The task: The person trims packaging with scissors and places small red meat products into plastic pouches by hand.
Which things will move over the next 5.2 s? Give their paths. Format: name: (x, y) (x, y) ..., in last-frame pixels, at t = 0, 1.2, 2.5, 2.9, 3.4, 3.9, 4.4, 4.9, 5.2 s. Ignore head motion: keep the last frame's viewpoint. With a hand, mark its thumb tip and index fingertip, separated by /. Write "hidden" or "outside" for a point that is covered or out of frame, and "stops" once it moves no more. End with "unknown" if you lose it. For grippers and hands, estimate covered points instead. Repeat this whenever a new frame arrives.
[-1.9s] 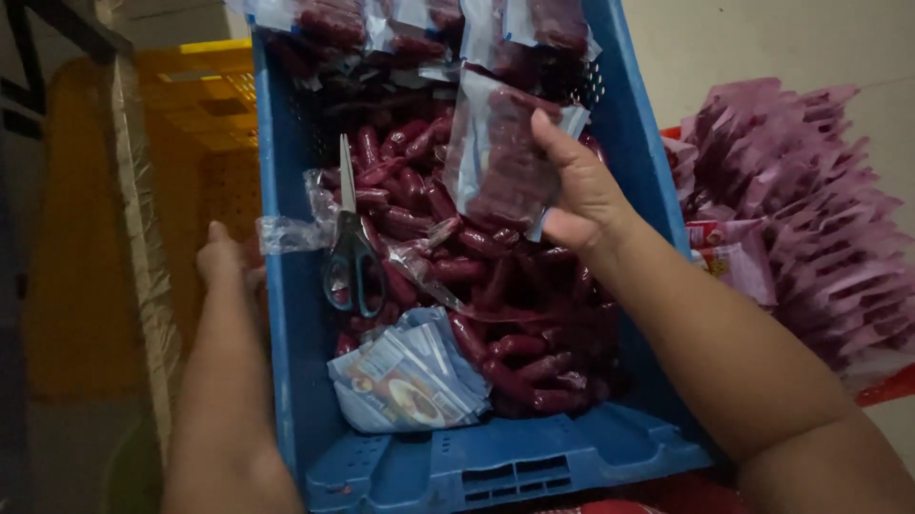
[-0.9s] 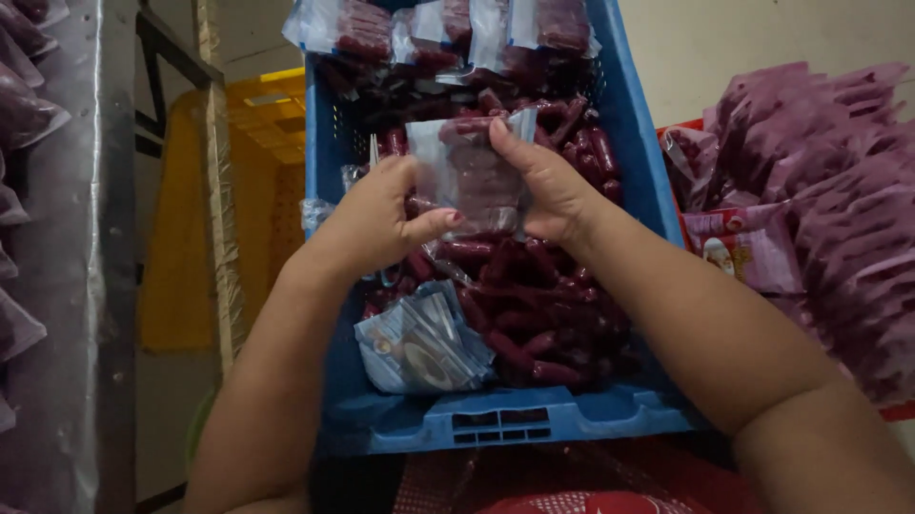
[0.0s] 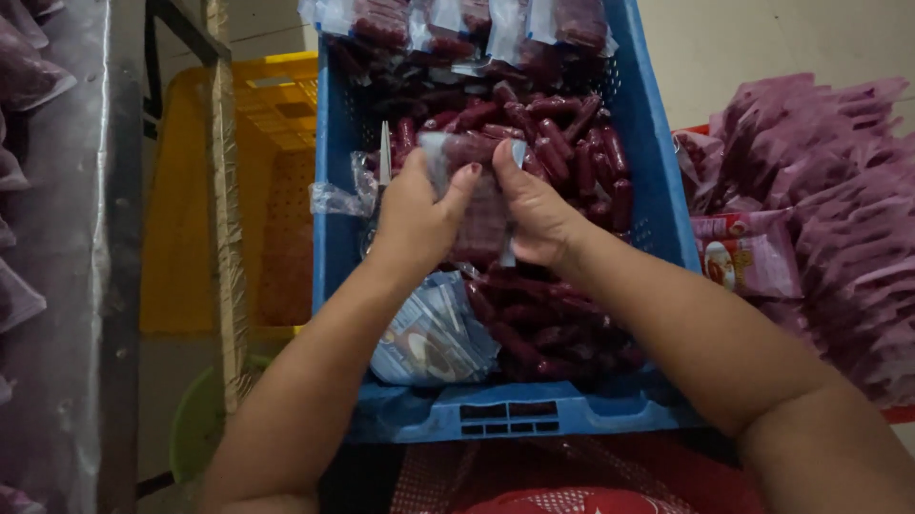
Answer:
printed plastic sausage pouch: (472, 197) (368, 67) hidden hidden (402, 29) stops
printed plastic sausage pouch: hidden hidden (478, 205) (519, 151) (533, 116) (533, 151) (524, 143) (548, 136) (546, 135)
printed plastic sausage pouch: hidden hidden (452, 231) (471, 159) (448, 222) (433, 323) stops
small red sausage: hidden hidden hidden hidden hidden hidden hidden (489, 137) (469, 132)
left hand: (475, 170)/(445, 168) (391, 85)/(389, 75) (409, 216)/(418, 204) (472, 143)/(471, 116) (453, 207)/(453, 209) (548, 171)/(521, 141) (501, 119)/(493, 122) (467, 160)/(472, 141) (466, 148)/(454, 138)
right hand: (498, 141)/(455, 163) (488, 197)/(454, 134) (505, 182)/(471, 165) (512, 136)/(506, 124) (547, 101)/(543, 93) (529, 118)/(551, 135) (547, 136)/(529, 88) (564, 93)/(558, 62) (553, 113)/(539, 70)

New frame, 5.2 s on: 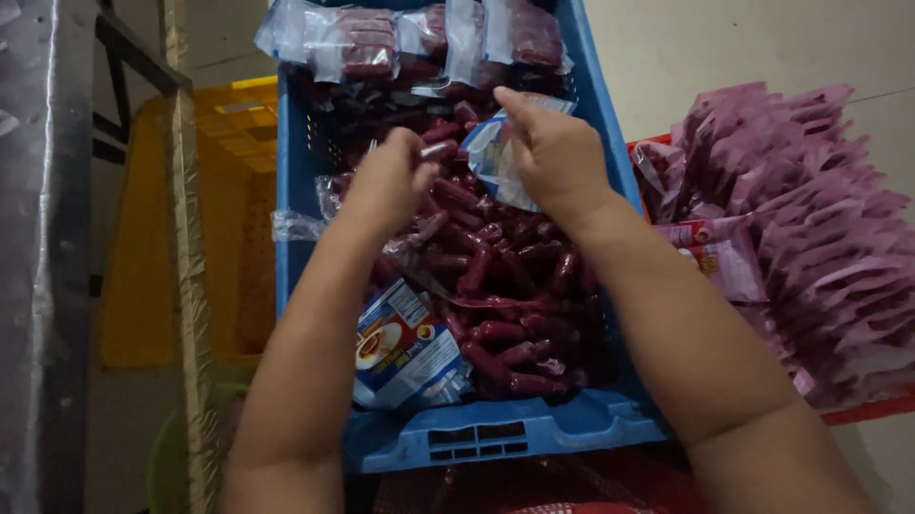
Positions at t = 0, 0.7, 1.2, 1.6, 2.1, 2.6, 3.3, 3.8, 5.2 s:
printed plastic sausage pouch: (512, 151) (491, 161) (452, 133) (460, 135) (477, 125) (482, 124) (460, 159) (473, 141) (486, 117)
small red sausage: (436, 150) (440, 162) (444, 173) (451, 182) (488, 181) (493, 184) (477, 215) hidden (514, 167)
small red sausage: hidden hidden hidden hidden hidden (401, 185) (434, 192) (471, 181) (509, 150)
left hand: (434, 167)/(422, 157) (469, 187)/(463, 179) (437, 175)/(424, 162) (411, 178)/(400, 185) (446, 206)/(438, 194) (414, 203)/(414, 181) (453, 198)/(447, 196) (452, 164)/(439, 173) (426, 211)/(435, 189)
right hand: (518, 130)/(500, 88) (471, 159)/(445, 144) (460, 157)/(460, 149) (479, 158)/(482, 144) (494, 134)/(491, 126) (502, 127)/(498, 110) (454, 167)/(454, 162) (470, 150)/(465, 145) (525, 105)/(501, 112)

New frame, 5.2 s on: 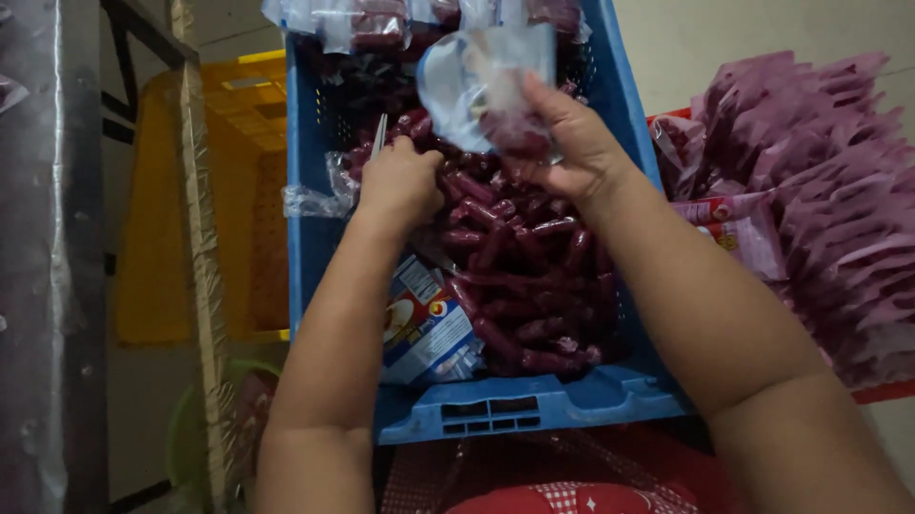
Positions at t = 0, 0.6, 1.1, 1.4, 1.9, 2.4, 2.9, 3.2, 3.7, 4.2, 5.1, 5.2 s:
printed plastic sausage pouch: (489, 89) (530, 62) (506, 73) (486, 91) (519, 88) (526, 63) (519, 66) (506, 85) (482, 109) (473, 154) (521, 79) (523, 81)
small red sausage: (518, 140) (530, 125) (517, 136) (497, 154) (514, 141) (530, 129) (521, 129) (512, 145) hidden hidden hidden hidden
small red sausage: (512, 123) (534, 105) (519, 113) (498, 129) hidden hidden hidden hidden hidden hidden hidden hidden
small red sausage: hidden (440, 101) (390, 89) (412, 96) (501, 87) (542, 72) (532, 73) (519, 89) hidden hidden hidden hidden
small red sausage: hidden hidden hidden hidden hidden hidden (388, 91) (372, 132) (425, 131) (455, 152) hidden hidden
left hand: (429, 187)/(438, 166) (446, 114)/(439, 112) (413, 111)/(388, 63) (402, 98)/(396, 82) (482, 74)/(471, 82) (440, 117)/(428, 108) (407, 102)/(397, 94) (362, 100)/(375, 113) (417, 163)/(430, 134) (430, 164)/(439, 159) (393, 183)/(385, 183) (390, 198)/(398, 175)
right hand: (529, 75)/(504, 84) (588, 33)/(535, 39) (566, 34)/(505, 48) (534, 52)/(481, 65) (534, 65)/(508, 65) (597, 24)/(520, 32) (588, 21)/(516, 41) (565, 34)/(503, 50) (531, 57)/(485, 85) (461, 123)/(460, 132) (591, 27)/(528, 38) (590, 29)/(524, 39)

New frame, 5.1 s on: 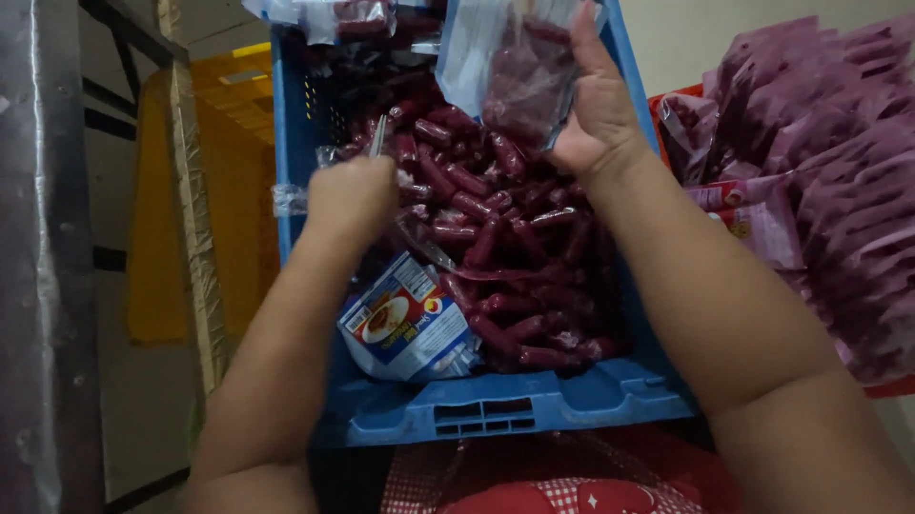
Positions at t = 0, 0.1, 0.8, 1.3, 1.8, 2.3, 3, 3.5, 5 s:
printed plastic sausage pouch: (512, 69) (513, 70) (479, 103) (441, 161) (444, 172) (443, 174) (493, 88) (506, 97) (369, 107)
small red sausage: hidden hidden (370, 139) (406, 151) (441, 135) (444, 129) hidden hidden hidden
clear plastic casing strip: hidden (376, 146) (337, 165) (396, 179) (402, 183) (394, 183) (224, 130) (305, 194) hidden
left hand: (388, 180)/(380, 180) (386, 196)/(394, 171) (366, 167)/(363, 147) (412, 165)/(396, 156) (425, 164)/(404, 177) (408, 168)/(393, 178) (168, 99)/(150, 109) (304, 194)/(280, 192) (336, 49)/(340, 55)
right hand: (584, 9)/(518, 23) (583, 11)/(514, 25) (536, 38)/(480, 65) (447, 120)/(425, 135) (441, 141)/(434, 151) (433, 147)/(428, 152) (518, 60)/(484, 56) (525, 64)/(510, 65) (512, 77)/(526, 42)

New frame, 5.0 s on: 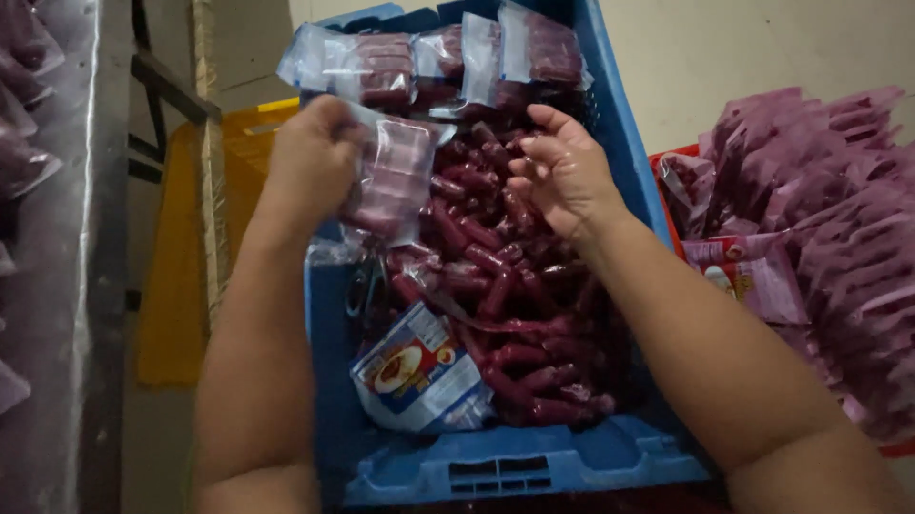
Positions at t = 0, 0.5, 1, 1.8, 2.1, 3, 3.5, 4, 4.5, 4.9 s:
printed plastic sausage pouch: (386, 174) (398, 49) hidden hidden hidden hidden (389, 97) stops
printed plastic sausage pouch: (415, 371) (415, 371) (414, 366) (429, 313) (409, 291) (509, 138) (574, 152) (538, 180) (507, 218) (508, 194)
small red sausage: hidden hidden hidden hidden hidden hidden hidden (495, 172) (491, 185) (487, 196)
left hand: (359, 124)/(362, 129) (369, 37)/(351, 25) (351, 171)/(349, 172) (407, 310)/(406, 302) (393, 276)/(395, 284) (501, 160)/(495, 161) (471, 189)/(479, 165) (478, 189)/(490, 153) (512, 231)/(506, 220) (499, 225)/(494, 213)
right hand: (519, 147)/(531, 114) (484, 198)/(493, 116) (420, 300)/(427, 278) (458, 247)/(431, 242) (443, 317)/(430, 284) (559, 138)/(565, 145) (613, 132)/(591, 104) (547, 150)/(542, 125) (493, 192)/(487, 176) (492, 193)/(484, 186)

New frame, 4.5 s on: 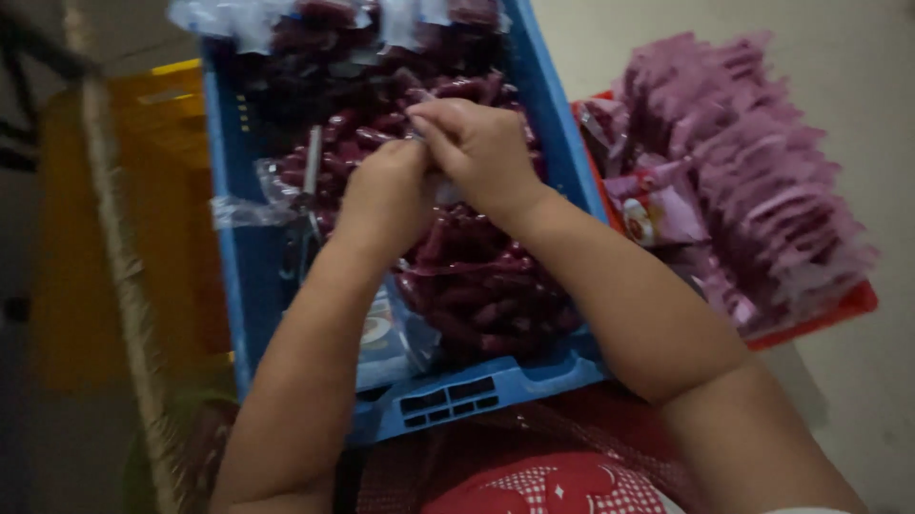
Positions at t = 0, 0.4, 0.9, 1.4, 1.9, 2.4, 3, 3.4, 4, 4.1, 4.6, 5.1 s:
printed plastic sausage pouch: (436, 157) (438, 133) (420, 141) (420, 153) (410, 119) (409, 138) (418, 106) (401, 140) (416, 105) (419, 102) (456, 83) (479, 52)
small red sausage: (416, 122) (414, 133) (410, 146) (411, 139) (412, 132) (407, 133) (401, 135) (398, 161) (438, 129) (436, 122) (470, 107) (486, 87)
left hand: (443, 170)/(436, 161) (430, 166)/(424, 155) (392, 171)/(395, 169) (404, 159)/(394, 155) (374, 154)/(359, 155) (360, 164)/(348, 171) (369, 137)/(355, 153) (382, 165)/(370, 172) (356, 202)/(371, 186) (383, 233)/(391, 230) (388, 267)/(388, 260) (399, 138)/(398, 136)
right hand: (418, 125)/(412, 111) (417, 126)/(410, 121) (429, 112)/(426, 119) (412, 143)/(410, 130) (430, 117)/(415, 106) (420, 138)/(409, 129) (453, 86)/(419, 97) (411, 161)/(408, 141) (448, 95)/(430, 90) (447, 113)/(435, 84) (494, 62)/(470, 56) (503, 55)/(485, 40)

